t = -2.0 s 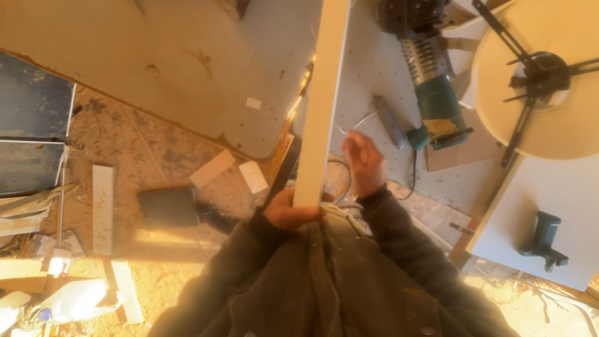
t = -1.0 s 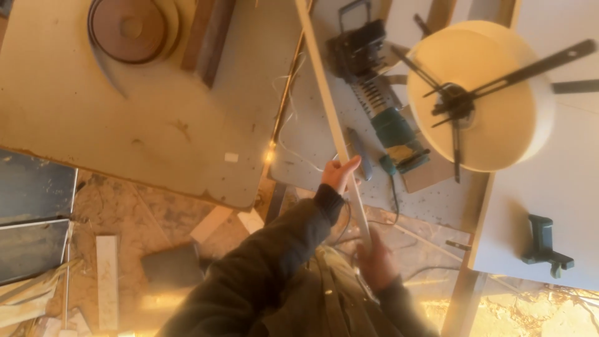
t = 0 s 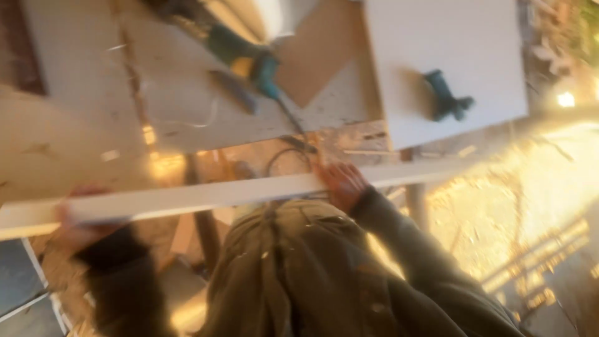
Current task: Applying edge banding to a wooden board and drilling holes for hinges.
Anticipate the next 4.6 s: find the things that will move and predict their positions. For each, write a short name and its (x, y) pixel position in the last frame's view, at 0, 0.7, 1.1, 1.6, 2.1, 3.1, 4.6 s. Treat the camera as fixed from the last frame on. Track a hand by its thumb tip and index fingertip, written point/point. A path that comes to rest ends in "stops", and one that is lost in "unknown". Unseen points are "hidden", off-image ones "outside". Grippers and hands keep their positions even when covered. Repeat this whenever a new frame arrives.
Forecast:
long narrow white board: (253, 190) (253, 153) (238, 144) (241, 143) (236, 141) (292, 127) (386, 170)
left hand: (200, 153)/(209, 147) (149, 87)/(123, 81) (129, 164)/(90, 170) (185, 166)/(182, 158) (64, 191)/(61, 183) (292, 137)/(287, 133) (325, 161)/(308, 175)
right hand: (336, 185)/(317, 162) (291, 150)/(279, 138) (296, 138)/(288, 127) (259, 146)/(258, 137) (341, 121)/(334, 117) (388, 114)/(390, 110) (343, 262)/(346, 260)

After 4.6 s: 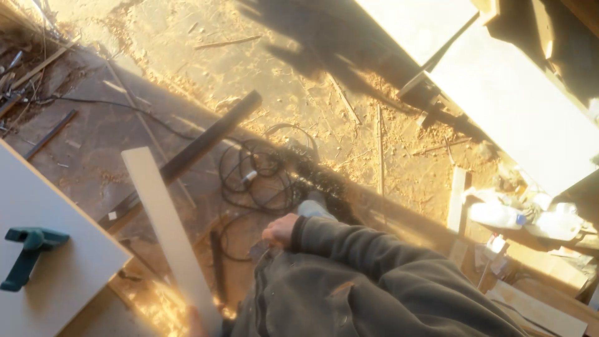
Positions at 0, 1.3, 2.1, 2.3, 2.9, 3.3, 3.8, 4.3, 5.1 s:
long narrow white board: (170, 239) outside outside outside (551, 29) (588, 100) (516, 32) (442, 29) outside
left hand: (195, 309)/(220, 307) (366, 70)/(366, 89) (483, 28)/(474, 38) (540, 12)/(537, 22) (535, 69)/(527, 75) (548, 94)/(544, 79) (484, 49)/(479, 47) (402, 65)/(393, 64) (410, 65)/(407, 61)
right hand: (271, 243)/(269, 239) (415, 143)/(415, 142) (439, 132)/(437, 137) (473, 120)/(469, 119) (549, 112)/(552, 112) (520, 98)/(525, 92) (520, 53)/(525, 32) outside outside/(405, 3)

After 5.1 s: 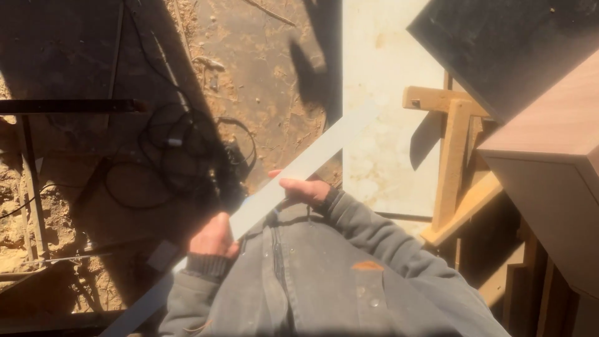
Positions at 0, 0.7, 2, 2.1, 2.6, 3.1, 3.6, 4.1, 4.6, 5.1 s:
long narrow white board: (255, 209) (265, 141) (434, 105) (444, 98) (544, 40) (544, 40) hidden hidden hidden hidden
left hand: (233, 231)/(226, 226) (223, 259)/(201, 251) (329, 170)/(323, 139) (345, 163)/(342, 131) (338, 181)/(330, 137) (274, 194)/(262, 164) (175, 237)/(167, 225) (115, 278)/(112, 270) outside/(8, 265) outside
right hand: (282, 179)/(269, 174) (283, 92)/(277, 99) (465, 93)/(459, 85) (457, 97)/(456, 87) (421, 139)/(389, 139) (360, 143)/(325, 149) (184, 208)/(185, 200) (109, 243)/(113, 236) outside/(3, 231) outside

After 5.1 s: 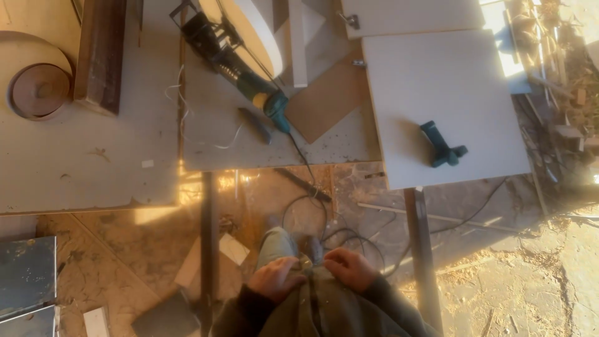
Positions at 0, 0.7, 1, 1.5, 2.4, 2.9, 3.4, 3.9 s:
small teal edge trimmer: (440, 146) (440, 146) (440, 146) (433, 136) (329, 88) (335, 83) (337, 93) (337, 93)
left hand: (303, 275)/(295, 260) (275, 195)/(274, 180) (290, 187)/(292, 175) (319, 175)/(315, 164) (302, 151)/(300, 141) (304, 153)/(304, 143) (315, 166)/(319, 156) (330, 168)/(332, 157)
right hand: (328, 264)/(327, 261) (305, 198)/(309, 197) (357, 176)/(366, 175) (433, 142)/(441, 132) (332, 95)/(337, 91) (324, 102)/(333, 82) (360, 192)/(362, 191) (421, 190)/(413, 195)

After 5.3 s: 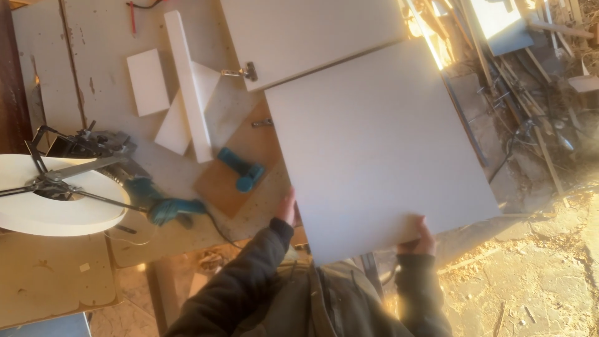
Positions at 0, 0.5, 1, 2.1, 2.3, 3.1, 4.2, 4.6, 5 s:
white cabinet door with hinges: (376, 148) (396, 158) (432, 196) (428, 109) (369, 112) (372, 152) (335, 173) stops
left hand: (297, 191)/(305, 196) (293, 177)/(299, 164) (310, 196)/(320, 180) (332, 228)/(330, 215) (319, 205)/(321, 200) (311, 181)/(315, 178) (282, 227)/(277, 228) (284, 285)/(283, 280) outside
right hand: (424, 217)/(413, 214) (451, 219)/(448, 202) (569, 241)/(564, 209) (385, 198)/(374, 208) (385, 200)/(368, 207) (396, 223)/(400, 236) (369, 238)/(355, 244) (323, 290)/(318, 292) outside

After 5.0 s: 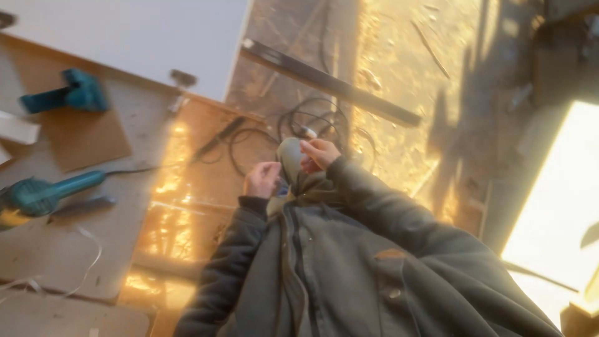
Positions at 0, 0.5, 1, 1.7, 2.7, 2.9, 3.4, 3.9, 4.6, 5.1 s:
left hand: (278, 165)/(279, 166) (341, 158)/(339, 159) (432, 120)/(423, 121) (472, 56)/(464, 64) outside outside outside outside outside outside
right hand: (304, 141)/(303, 152) (378, 159)/(369, 168) (453, 129)/(444, 137) (512, 35)/(501, 46) outside outside outside outside outside outside

